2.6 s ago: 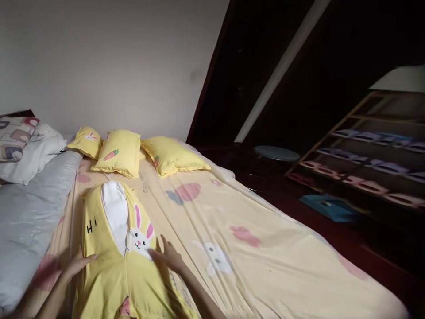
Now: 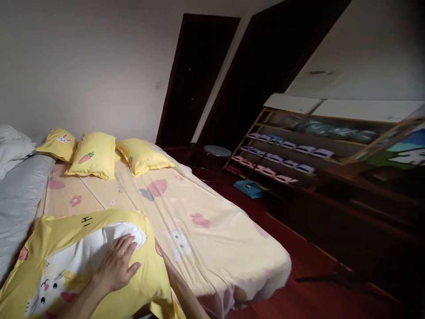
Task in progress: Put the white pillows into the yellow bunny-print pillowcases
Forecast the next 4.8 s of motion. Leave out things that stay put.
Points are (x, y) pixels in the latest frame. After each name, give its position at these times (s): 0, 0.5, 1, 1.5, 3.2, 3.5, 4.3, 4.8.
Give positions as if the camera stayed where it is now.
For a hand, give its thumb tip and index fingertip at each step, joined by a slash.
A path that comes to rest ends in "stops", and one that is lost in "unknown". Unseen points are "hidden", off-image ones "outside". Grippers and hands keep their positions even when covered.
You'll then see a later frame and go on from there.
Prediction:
yellow bunny-print pillowcase: (90, 276) (86, 267) (87, 272) (89, 268) (91, 276) stops
white pillow: (96, 251) (92, 251) (95, 253) (87, 252) (92, 258) (100, 261) (96, 266) (97, 265)
left hand: (135, 262)/(136, 245) (122, 256)/(126, 253) (138, 264)/(146, 268) (130, 265)/(132, 262) (142, 290)/(144, 270) (128, 308)/(131, 288) (125, 269)/(128, 251) (143, 283)/(145, 261)
right hand: (154, 243)/(143, 241) (147, 240)/(148, 249) (161, 273)/(152, 276) (167, 281)/(175, 299) (163, 261)/(165, 266) unknown

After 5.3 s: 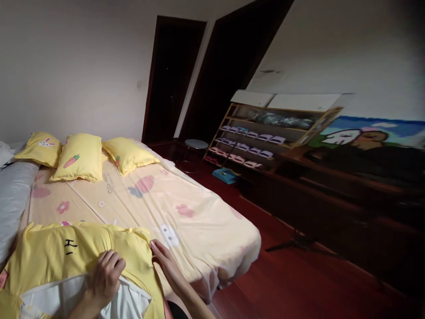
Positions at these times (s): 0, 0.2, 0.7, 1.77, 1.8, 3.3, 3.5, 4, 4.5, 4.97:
yellow bunny-print pillowcase: (80, 270) (78, 274) (76, 276) (81, 277) (80, 277) (77, 281) (78, 279) (83, 280) (81, 282) (81, 278)
white pillow: (74, 297) (71, 302) (69, 304) (74, 307) (70, 307) outside (104, 317) (78, 308) (73, 312) (73, 306)
left hand: (110, 267)/(122, 270) (113, 277)/(123, 288) (108, 284)/(119, 288) (109, 291)/(117, 295) (108, 292)/(116, 295) (127, 252)/(126, 251) (131, 266)/(124, 236) (135, 270)/(137, 283) (136, 280)/(144, 287) (121, 264)/(127, 261)
right hand: (147, 247)/(147, 255) (140, 260)/(137, 260) (154, 252)/(156, 265) (144, 238)/(146, 245) (145, 238)/(148, 246) (140, 276)/(141, 259) (138, 255)/(134, 253) (151, 261)/(154, 275) (145, 270)/(147, 268) (132, 262)/(131, 244)

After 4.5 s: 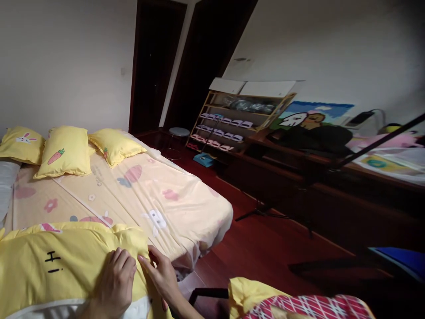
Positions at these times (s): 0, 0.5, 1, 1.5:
yellow bunny-print pillowcase: (73, 279) (73, 275) (75, 275) (76, 268)
white pillow: (66, 310) (67, 304) (68, 303) (73, 292)
left hand: (128, 267)/(136, 272) (113, 254)/(119, 250) (126, 262)/(128, 246) (117, 263)/(126, 247)
right hand: (136, 256)/(138, 254) (123, 251)/(122, 234) (139, 255)/(147, 263) (133, 235)/(137, 239)

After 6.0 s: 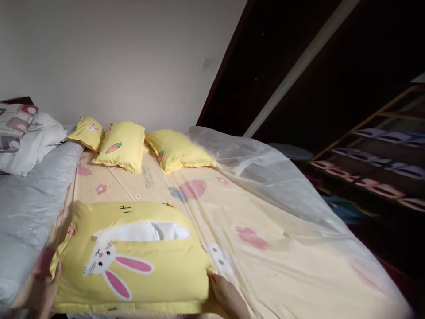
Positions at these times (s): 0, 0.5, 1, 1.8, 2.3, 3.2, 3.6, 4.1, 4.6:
yellow bunny-print pillowcase: (129, 255) (130, 255) (130, 267) (129, 266) (126, 279) (129, 271) (129, 273) (128, 271) (126, 255)
white pillow: (136, 233) (136, 231) (134, 249) (131, 245) (131, 266) (134, 255) (131, 258) (128, 256) (126, 266)
right hand: (212, 272)/(213, 282) (183, 237)/(191, 247) (196, 246)/(197, 251) (163, 235)/(160, 240) (142, 258)/(139, 227) (149, 249)/(150, 225) (132, 241)/(130, 226) (135, 235)/(132, 229) (147, 240)/(149, 224)

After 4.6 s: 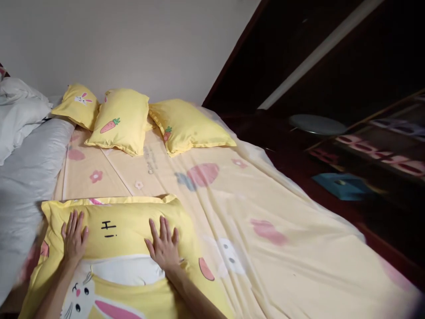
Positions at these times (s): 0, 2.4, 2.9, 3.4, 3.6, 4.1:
yellow bunny-print pillowcase: (123, 257) (125, 241) (127, 239) (128, 239) (127, 237) (125, 242)
white pillow: (123, 270) (131, 221) (132, 221) (129, 224) (130, 222) (131, 222)
right hand: (147, 237)/(150, 220) (200, 253)/(185, 253) unknown

